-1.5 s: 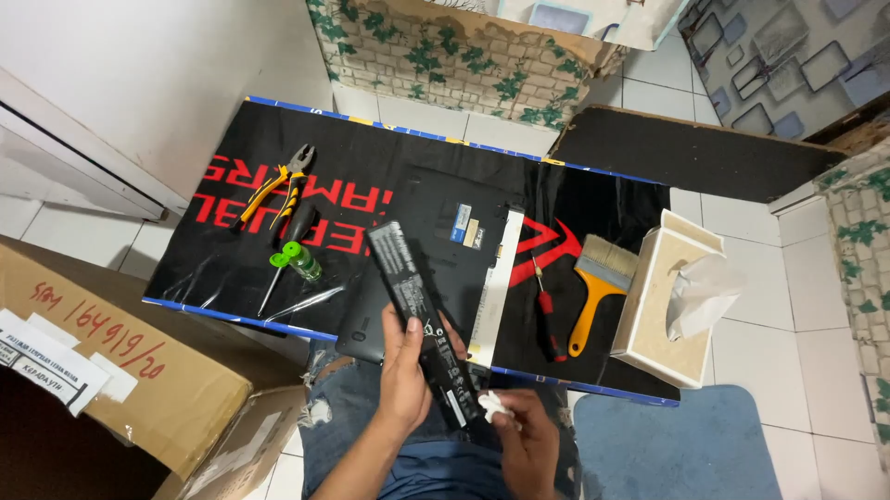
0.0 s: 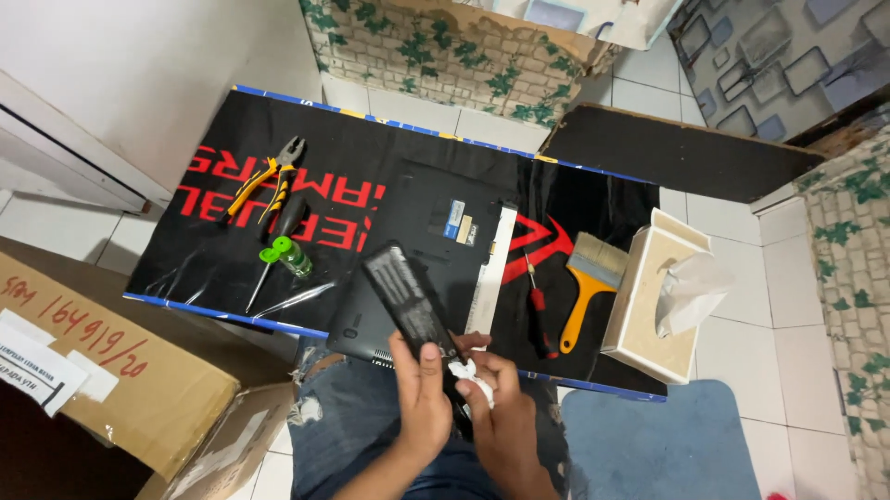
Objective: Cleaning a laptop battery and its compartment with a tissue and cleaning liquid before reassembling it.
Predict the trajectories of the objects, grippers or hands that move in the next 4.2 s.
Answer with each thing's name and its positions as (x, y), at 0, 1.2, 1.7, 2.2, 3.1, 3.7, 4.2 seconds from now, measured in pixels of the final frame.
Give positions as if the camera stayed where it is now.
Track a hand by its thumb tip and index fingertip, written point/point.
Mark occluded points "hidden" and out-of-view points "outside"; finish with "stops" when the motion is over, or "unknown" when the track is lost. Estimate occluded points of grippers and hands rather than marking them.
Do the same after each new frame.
long black laptop battery: (420, 333) (426, 323) (432, 328) (443, 332) (436, 302) (445, 281) (445, 280)
crumpled white tissue: (471, 379) (457, 362) (458, 345) (459, 324) (533, 275) (459, 321) (446, 332)
left hand: (428, 346)/(434, 332) (427, 340)/(434, 326) (434, 345)/(452, 323) (443, 347)/(448, 332) (413, 278)/(435, 267) (427, 263)/(433, 248) (427, 261)/(431, 243)
right hand: (465, 383)/(478, 360) (459, 376)/(456, 380) (463, 357)/(462, 372) (457, 339)/(457, 320) (558, 256)/(506, 248) (461, 336)/(476, 298) (463, 338)/(456, 327)

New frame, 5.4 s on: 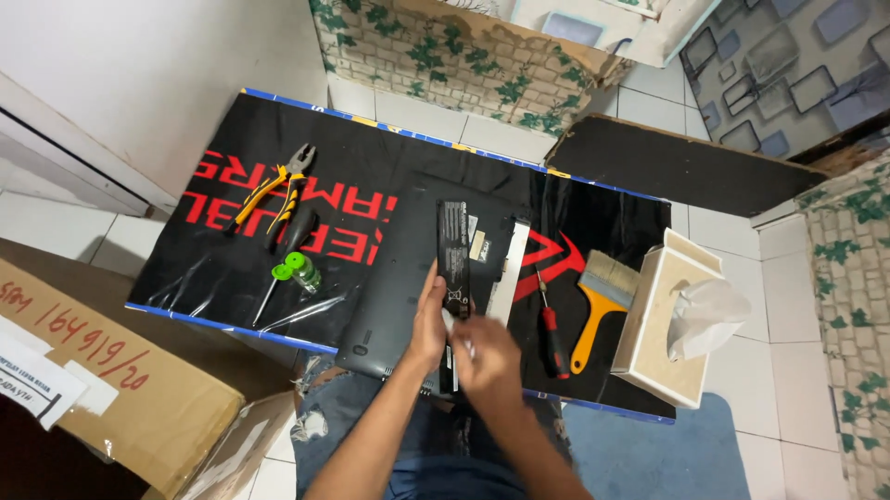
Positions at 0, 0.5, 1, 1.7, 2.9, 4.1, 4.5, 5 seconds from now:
crumpled white tissue: (452, 325) (451, 325) (451, 320) (508, 382) (449, 339) (453, 368) (456, 401) (473, 380)
left hand: (438, 280)/(436, 260) (441, 280)/(442, 263) (439, 288)/(443, 266) (449, 279)/(451, 251) (432, 279)/(443, 254) (439, 278)/(447, 254) (439, 278)/(447, 253) (442, 279)/(457, 259)
right hand: (457, 336)/(457, 331) (462, 334)/(459, 328) (458, 328)/(457, 329) (519, 371)/(512, 369) (453, 341)/(441, 340) (469, 378)/(446, 372) (459, 405)/(448, 401) (478, 382)/(476, 375)

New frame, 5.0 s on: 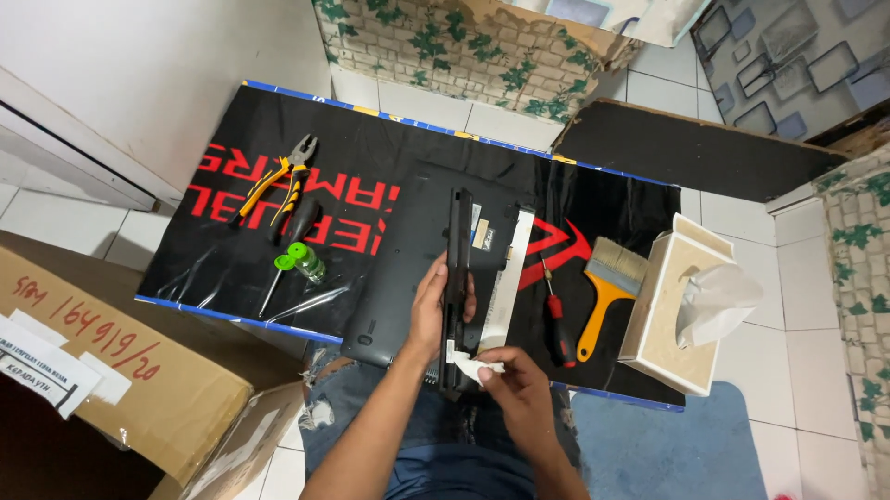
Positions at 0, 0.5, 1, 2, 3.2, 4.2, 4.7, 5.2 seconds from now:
crumpled white tissue: (476, 367) (469, 369) (456, 280) (534, 341) (528, 352) (518, 355) (521, 353) (531, 351)
small bottle with green flip cap: (306, 262) (306, 262) (306, 262) (306, 262) (306, 262) (306, 262) (383, 296) (498, 357)
left hand: (444, 267)/(460, 247) (455, 268)/(456, 272) (446, 272)/(455, 255) (472, 286)/(463, 254) (466, 302)/(440, 257) (339, 279)/(268, 259) (392, 309)/(393, 283) (492, 368)/(500, 344)
right hand: (481, 368)/(479, 362) (469, 384)/(464, 371) (468, 287)/(459, 283) (546, 334)/(531, 330) (531, 354)/(517, 351) (524, 358)/(527, 349) (535, 360)/(535, 351) (543, 360)/(547, 351)

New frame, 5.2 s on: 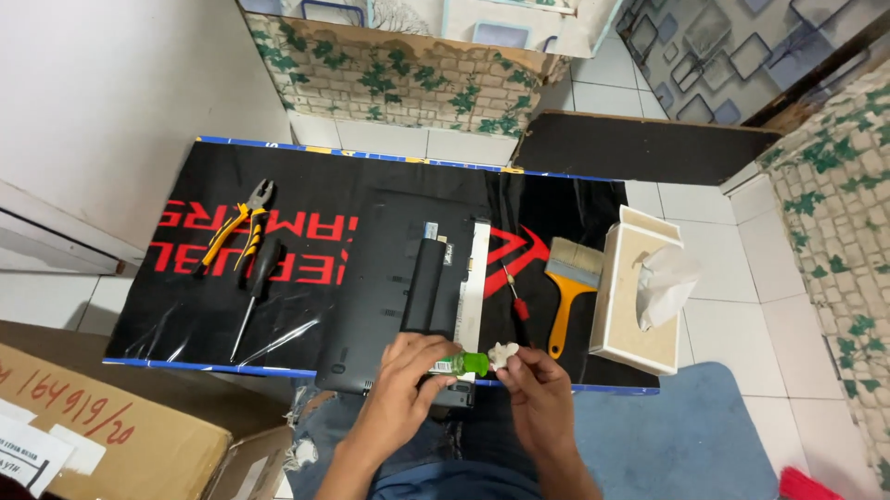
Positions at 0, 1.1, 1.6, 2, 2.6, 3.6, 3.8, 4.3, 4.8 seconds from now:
crumpled white tissue: (502, 356) (508, 363) (508, 373) (507, 369) (514, 363) (454, 306) (438, 310) (426, 309) (417, 328)
small bottle with green flip cap: (460, 364) (463, 361) (482, 355) (491, 351) (477, 348) (277, 301) stops
left hand: (455, 375)/(462, 351) (457, 372)/(464, 347) (461, 359)/(484, 340) (453, 358)/(490, 333) (460, 363)/(477, 336) (298, 305)/(265, 296) (303, 307)/(276, 302) (329, 365)/(300, 354) (415, 379)/(394, 339)
right hand: (514, 363)/(518, 353) (502, 373)/(498, 342) (505, 371)/(503, 356) (513, 366)/(508, 346) (518, 361)/(509, 345) (443, 314)/(449, 291) (431, 312)/(430, 290) (434, 319)/(418, 305) (427, 330)/(410, 325)

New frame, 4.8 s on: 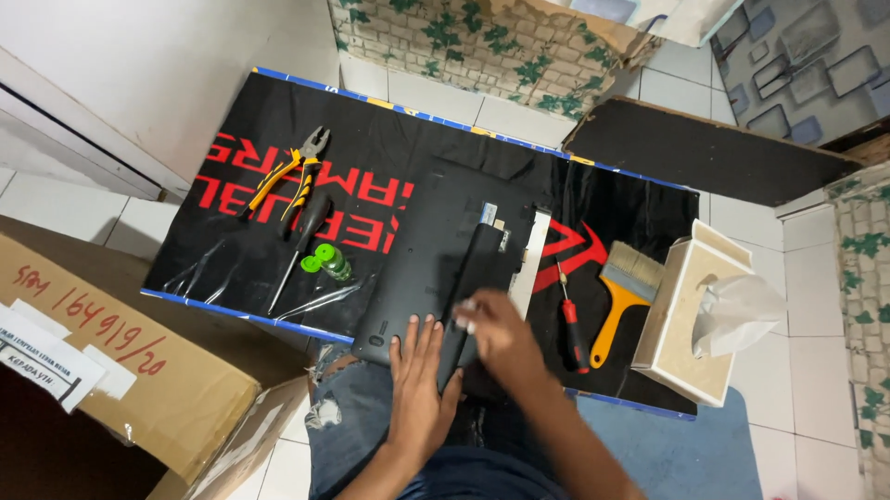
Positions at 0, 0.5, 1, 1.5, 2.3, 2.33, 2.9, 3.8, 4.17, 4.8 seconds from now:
long black laptop battery: (462, 308) (462, 308) (466, 307) (464, 307) (465, 308) (464, 307) (464, 314) (471, 288) stops
crumpled white tissue: (464, 315) (453, 341) (450, 355) (458, 327) (495, 223) (495, 223) (486, 244) (464, 313) (446, 358) (460, 342)
left hand: (457, 368)/(441, 324) (455, 369)/(439, 326) (456, 373)/(439, 348) (460, 370)/(440, 347) (459, 369)/(441, 357) (459, 368)/(440, 356) (459, 368)/(439, 353) (463, 386)/(415, 340) (456, 375)/(433, 352) (457, 370)/(431, 356)
right hand: (474, 320)/(457, 310) (461, 354)/(444, 336) (460, 371)/(439, 352) (468, 328)/(449, 323) (497, 220)/(487, 216) (498, 226)/(491, 225) (495, 249)/(479, 239) (471, 313)/(456, 303) (457, 357)/(441, 349) (483, 344)/(453, 331)

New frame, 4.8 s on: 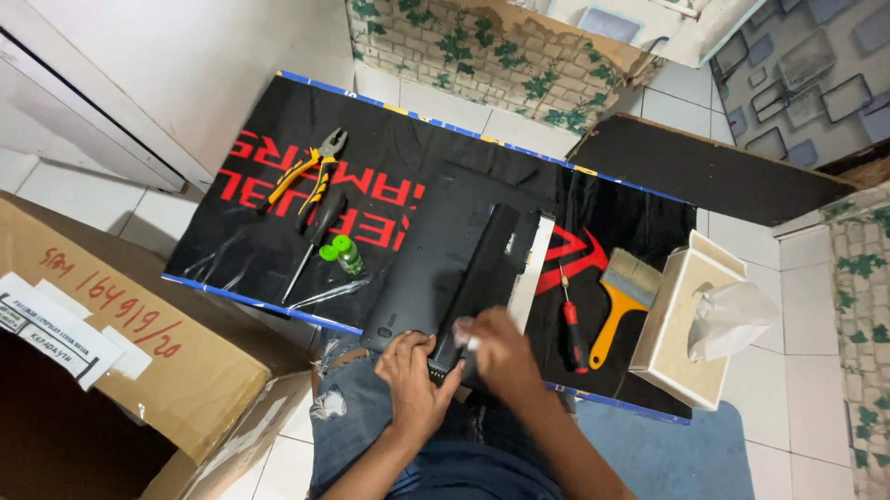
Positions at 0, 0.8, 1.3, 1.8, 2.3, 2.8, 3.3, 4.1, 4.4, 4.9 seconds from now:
long black laptop battery: (474, 287) (473, 286) (471, 287) (474, 289) (481, 278) (479, 280) (476, 277) (481, 289) (495, 310) (526, 355)
crumpled white tissue: (464, 335) (490, 250) (498, 232) (520, 368) (508, 349) (479, 286) (473, 293) (540, 225) (568, 240) (612, 265)
left hand: (460, 362)/(435, 348) (460, 361)/(435, 342) (459, 359)/(437, 341) (459, 358)/(424, 320) (446, 346)/(437, 316) (444, 346)/(437, 316) (443, 344)/(436, 315) (445, 362)/(435, 316) (447, 376)/(449, 330) (474, 376)/(525, 367)
right hand: (486, 338)/(458, 324) (494, 250)/(485, 243) (506, 230)/(491, 226) (528, 364)/(515, 372) (513, 344)/(499, 339) (495, 290)/(473, 279) (486, 295)/(467, 285) (540, 221)/(534, 220) (575, 239)/(565, 232) (618, 267)/(597, 254)

